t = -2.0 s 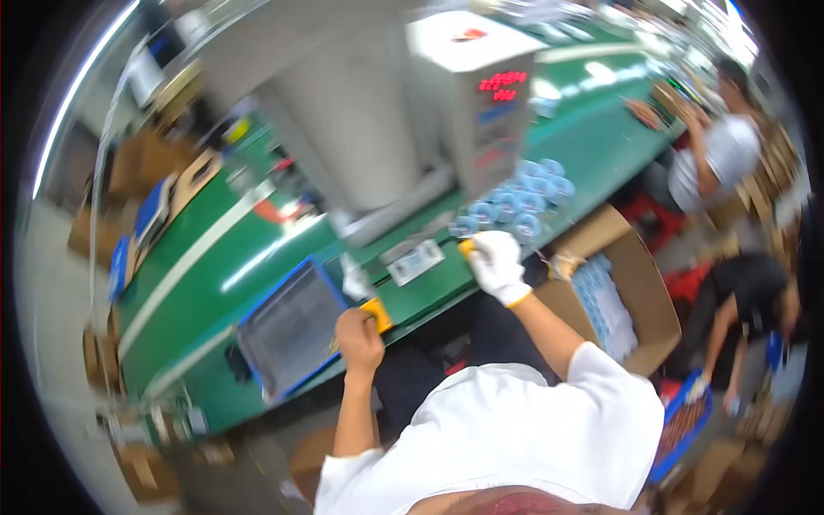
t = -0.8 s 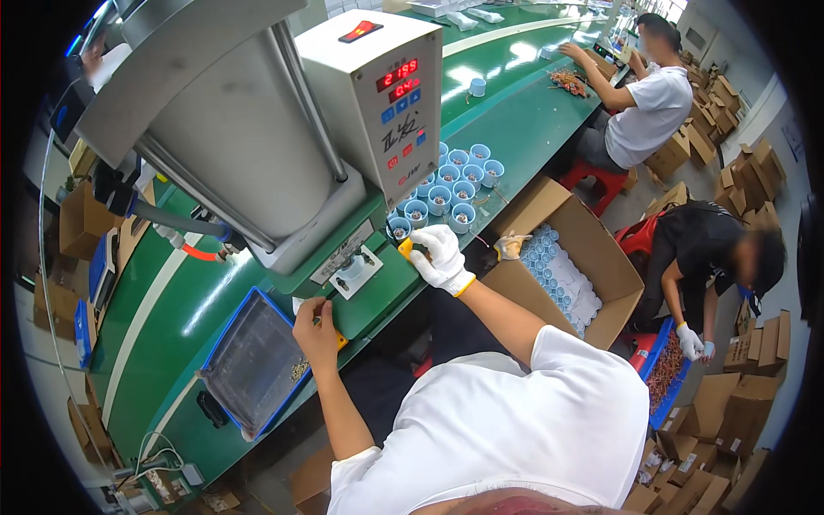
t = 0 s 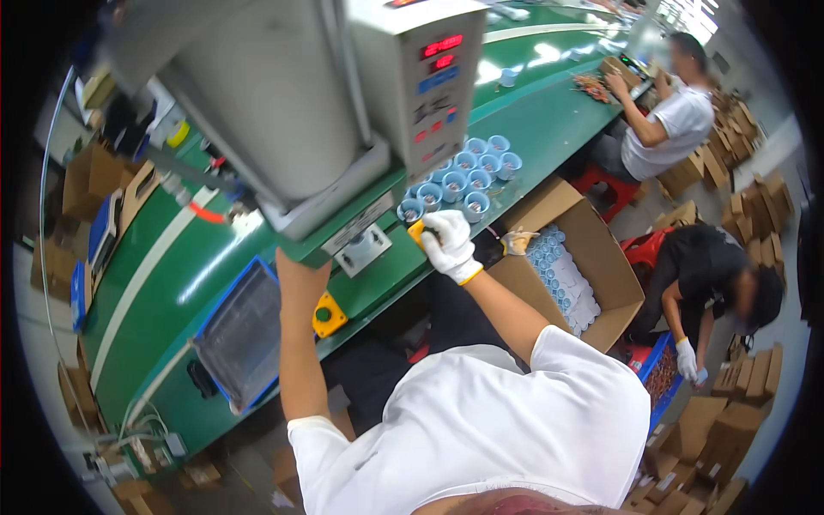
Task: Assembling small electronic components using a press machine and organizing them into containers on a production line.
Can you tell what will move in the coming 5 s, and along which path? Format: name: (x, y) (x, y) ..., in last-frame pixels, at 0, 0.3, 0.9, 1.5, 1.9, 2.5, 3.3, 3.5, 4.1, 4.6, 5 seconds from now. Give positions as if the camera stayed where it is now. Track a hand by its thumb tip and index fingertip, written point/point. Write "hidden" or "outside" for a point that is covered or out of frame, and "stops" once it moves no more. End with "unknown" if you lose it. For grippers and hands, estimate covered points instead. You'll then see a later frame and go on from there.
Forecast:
left hand: (324, 241)/(319, 221) (336, 230)/(331, 217) (349, 230)/(342, 224) (341, 238)/(332, 228) (332, 308)/(323, 308) (366, 273)/(361, 265) (345, 235)/(339, 220) (359, 233)/(349, 203) (338, 267)/(331, 256) (339, 302)/(330, 309) (266, 334)/(258, 329)
right hand: (428, 233)/(427, 218) (427, 233)/(429, 219) (424, 234)/(427, 220) (426, 237)/(429, 221) (435, 242)/(433, 229) (432, 237)/(432, 222) (432, 237)/(432, 220) (432, 239)/(433, 222) (436, 237)/(435, 222) (432, 231)/(430, 225) (446, 222)/(446, 205)

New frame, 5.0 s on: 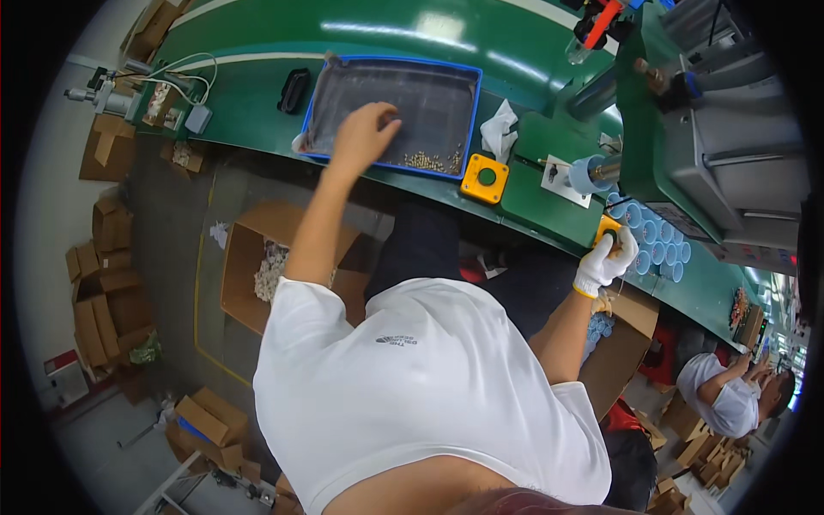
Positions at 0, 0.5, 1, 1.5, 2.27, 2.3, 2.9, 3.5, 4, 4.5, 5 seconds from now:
light blue plastic cup housing: (588, 174) (588, 174) (588, 174) (588, 174) (588, 174) (588, 174) (588, 174) (606, 180) hidden hidden hidden
light blue plastic cup housing: (640, 263) (640, 263) (640, 263) (640, 263) (640, 263) (640, 263) (640, 263) (640, 263) (640, 267) (640, 271) (598, 190)
left hand: (402, 125)/(399, 113) (426, 158)/(430, 148) (397, 163)/(406, 141) (413, 180)/(413, 171) (420, 177)/(414, 164) (416, 167)/(411, 153) (366, 77)/(360, 72) (343, 74)/(338, 74) (375, 120)/(370, 119) (389, 126)/(385, 121) (389, 128)/(384, 125)
right hand: (608, 237)/(623, 229) (612, 239)/(626, 232) (621, 246)/(632, 240) (621, 250)/(632, 248) (619, 245)/(632, 242) (619, 245)/(632, 241) (615, 242)/(628, 235) (591, 175)/(612, 172) (635, 150)/(642, 149) (621, 258)/(642, 263) (568, 177)/(597, 167)

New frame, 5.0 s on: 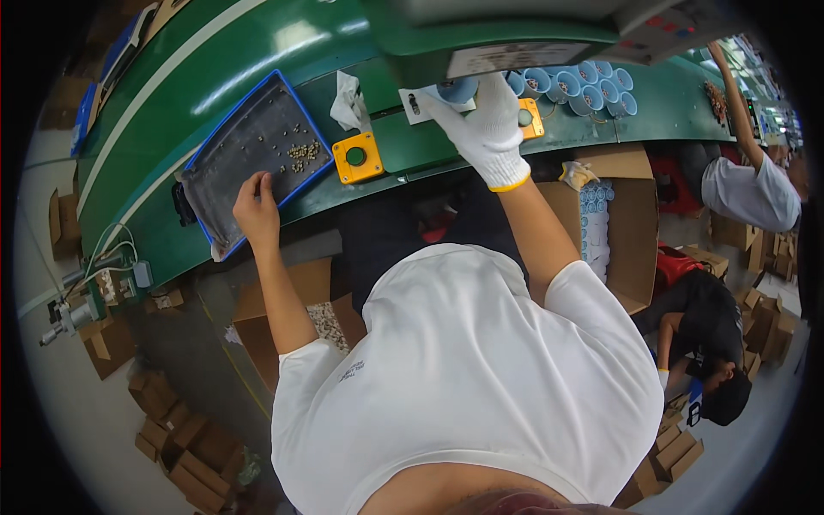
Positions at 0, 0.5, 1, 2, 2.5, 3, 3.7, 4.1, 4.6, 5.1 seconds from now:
light blue plastic cup housing: (456, 89) (455, 72) (438, 86) stops
left hand: (266, 174)/(263, 175) (270, 172)/(267, 172) (345, 176)/(341, 169) (363, 136)/(361, 141) (382, 131)/(377, 125) (391, 89)/(385, 77) (423, 77)/(419, 53) (364, 158)/(355, 153) (227, 145)/(223, 142) (213, 147)/(209, 149)
right hand: (420, 99)/(444, 66) (433, 90)/(462, 66) (459, 101)/(478, 78) (521, 116)/(531, 100) (533, 114)/(538, 97) (524, 113)/(531, 97) (520, 113)/(526, 99) (522, 116)/(523, 115) (526, 119)/(526, 106) (513, 113)/(524, 100)

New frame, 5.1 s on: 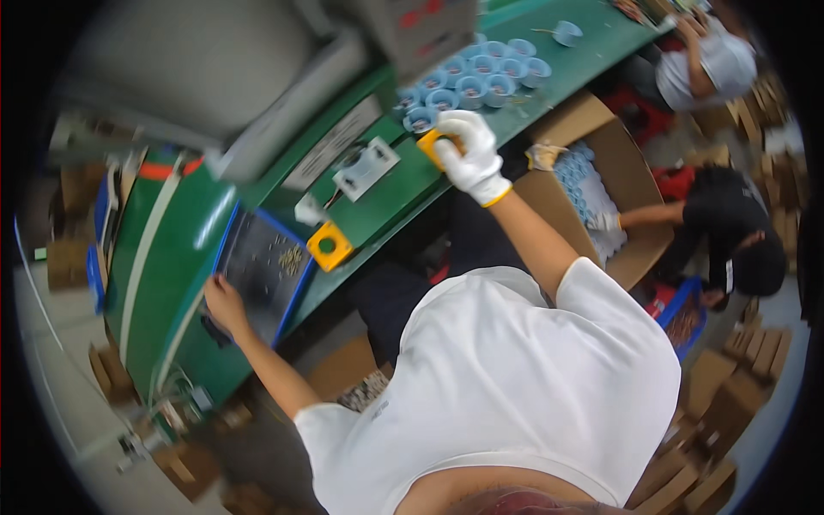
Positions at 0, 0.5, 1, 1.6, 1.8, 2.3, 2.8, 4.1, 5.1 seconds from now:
light blue plastic cup housing: (360, 165) (353, 156) (432, 102) hidden hidden hidden hidden hidden hidden
light blue plastic cup housing: (534, 73) (534, 73) (534, 73) (534, 73) (543, 78) (380, 147) (364, 158) (357, 162) (357, 162)
left hand: (223, 272)/(220, 274) (311, 215)/(310, 217) (317, 217)/(317, 220) (319, 213)/(318, 217) (318, 216)/(318, 219) (322, 214)/(321, 217) (323, 216)/(323, 217) (327, 204)/(327, 209) (334, 190)/(327, 185)
right hand: (439, 144)/(441, 128) (345, 182)/(352, 133) (411, 111)/(414, 74) (489, 26)/(489, 19) (540, 84)/(548, 76) (357, 168)/(374, 137) (351, 173)/(357, 142) (442, 138)/(437, 131) (444, 135)/(437, 128)

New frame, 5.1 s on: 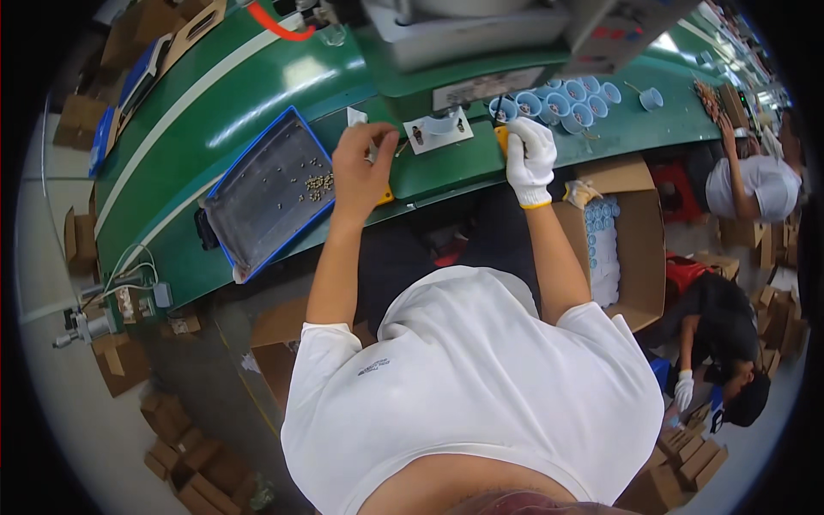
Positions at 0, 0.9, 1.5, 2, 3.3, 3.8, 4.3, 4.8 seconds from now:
light blue plastic cup housing: (650, 99) (650, 99) (650, 99) (650, 99) (650, 99) (649, 93) (464, 116) (433, 123)
left hand: (395, 137)/(390, 130) (418, 121)/(410, 105) (341, 192)/(333, 182) (286, 208)/(283, 204) (360, 173)/(362, 176) (347, 170)/(353, 176) (346, 160)/(354, 165) (362, 156)/(361, 161)
right hand: (514, 134)/(512, 125) (515, 140)/(517, 130) (528, 143)/(529, 130) (546, 142)/(546, 130) (517, 26)/(523, 23) (634, 71)/(652, 72) (446, 125)/(466, 87) (412, 132)/(434, 102)

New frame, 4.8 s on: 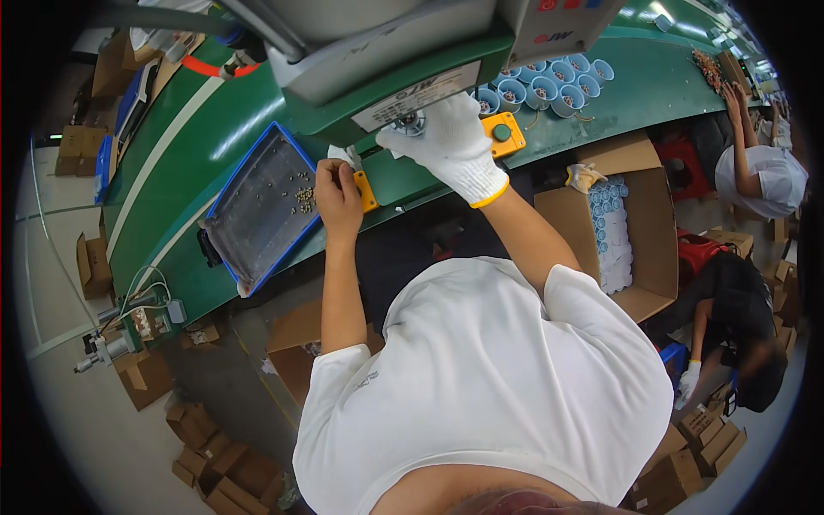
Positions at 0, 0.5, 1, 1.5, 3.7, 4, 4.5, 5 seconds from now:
left hand: (346, 163)/(346, 167) (357, 164)/(352, 166) (362, 169)/(358, 171) (358, 193)/(355, 189) (419, 100)/(416, 69) (385, 143)/(379, 129) (371, 185)/(362, 185) (365, 291)/(364, 289)
right hand: (387, 136)/(406, 102) (387, 128)/(404, 99) (393, 132)/(410, 106) (491, 128)/(488, 117) (501, 137)/(499, 122) (503, 137)/(501, 124) (504, 113)/(503, 103) (493, 105)/(501, 86)

